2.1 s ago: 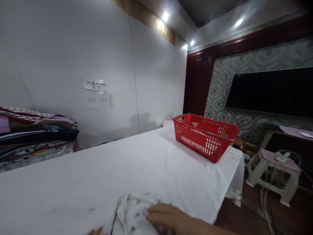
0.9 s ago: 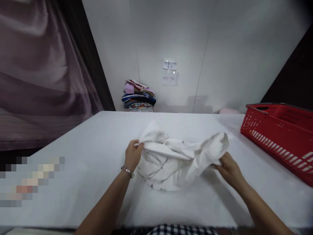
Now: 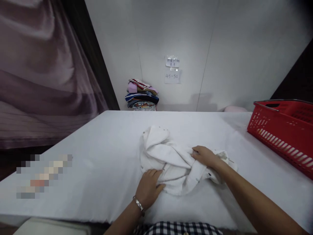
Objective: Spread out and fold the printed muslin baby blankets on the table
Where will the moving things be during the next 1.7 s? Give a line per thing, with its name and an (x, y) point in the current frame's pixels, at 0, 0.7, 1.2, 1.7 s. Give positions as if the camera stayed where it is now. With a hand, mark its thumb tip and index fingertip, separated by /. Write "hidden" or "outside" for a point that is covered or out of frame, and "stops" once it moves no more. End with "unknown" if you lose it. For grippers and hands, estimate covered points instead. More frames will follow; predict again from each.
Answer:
white printed muslin blanket: (176, 163) (185, 157) (189, 155) (184, 156)
left hand: (164, 185)/(164, 174) (120, 143)/(117, 141) (128, 124)/(129, 124) (155, 123)/(154, 118)
right hand: (192, 154)/(191, 153) (257, 136)/(262, 141) (202, 186)/(197, 183) (248, 160)/(246, 163)

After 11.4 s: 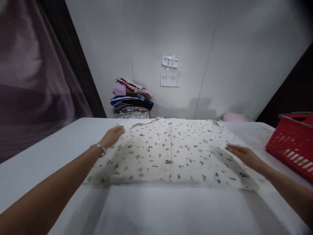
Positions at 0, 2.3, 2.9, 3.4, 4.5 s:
white printed muslin blanket: (171, 150) (180, 176) (173, 181) (173, 177) (171, 167)
left hand: (126, 130)/(124, 128) (107, 159)/(114, 151) (135, 140)/(138, 135) (142, 138)/(144, 138) (144, 116)/(141, 114)

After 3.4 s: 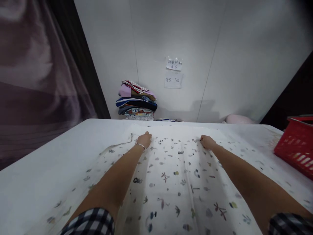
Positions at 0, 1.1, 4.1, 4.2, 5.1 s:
white printed muslin blanket: (179, 180) (177, 169) (218, 213) (220, 211) (179, 211)
left hand: (148, 140)/(151, 139) (150, 118)/(148, 116) outside outside outside
right hand: (202, 142)/(201, 141) (198, 121)/(199, 118) unknown

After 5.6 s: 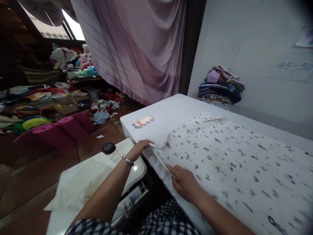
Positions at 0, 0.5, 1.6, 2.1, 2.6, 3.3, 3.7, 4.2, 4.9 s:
white printed muslin blanket: (242, 166) (243, 167) (258, 173) (268, 171) (268, 171) (268, 169) (264, 171) (260, 170) (260, 163)
left hand: (151, 145)/(155, 146) (155, 147)/(150, 152) (160, 137)/(155, 139) (198, 115)/(193, 115) unknown
right hand: (175, 178)/(165, 167) (170, 181)/(163, 172) (177, 170)/(172, 162) (222, 148)/(224, 142) unknown

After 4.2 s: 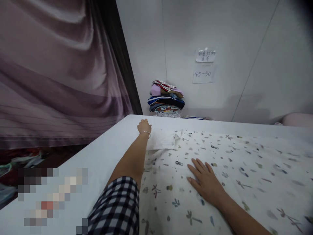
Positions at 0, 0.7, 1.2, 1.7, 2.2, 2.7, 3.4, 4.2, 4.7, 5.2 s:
white printed muslin blanket: (227, 176) (224, 171) (225, 170) (223, 168) (222, 169) (222, 169) (221, 169) (225, 179) (221, 176) (220, 175)
left hand: (153, 124)/(151, 122) (168, 147)/(169, 140) (153, 132)/(152, 131) (151, 131)/(149, 132) (149, 130)/(148, 132) (150, 132)/(146, 132) (146, 132)/(144, 133) (140, 154)/(135, 154) (134, 153)/(131, 152) (140, 147)/(137, 148)

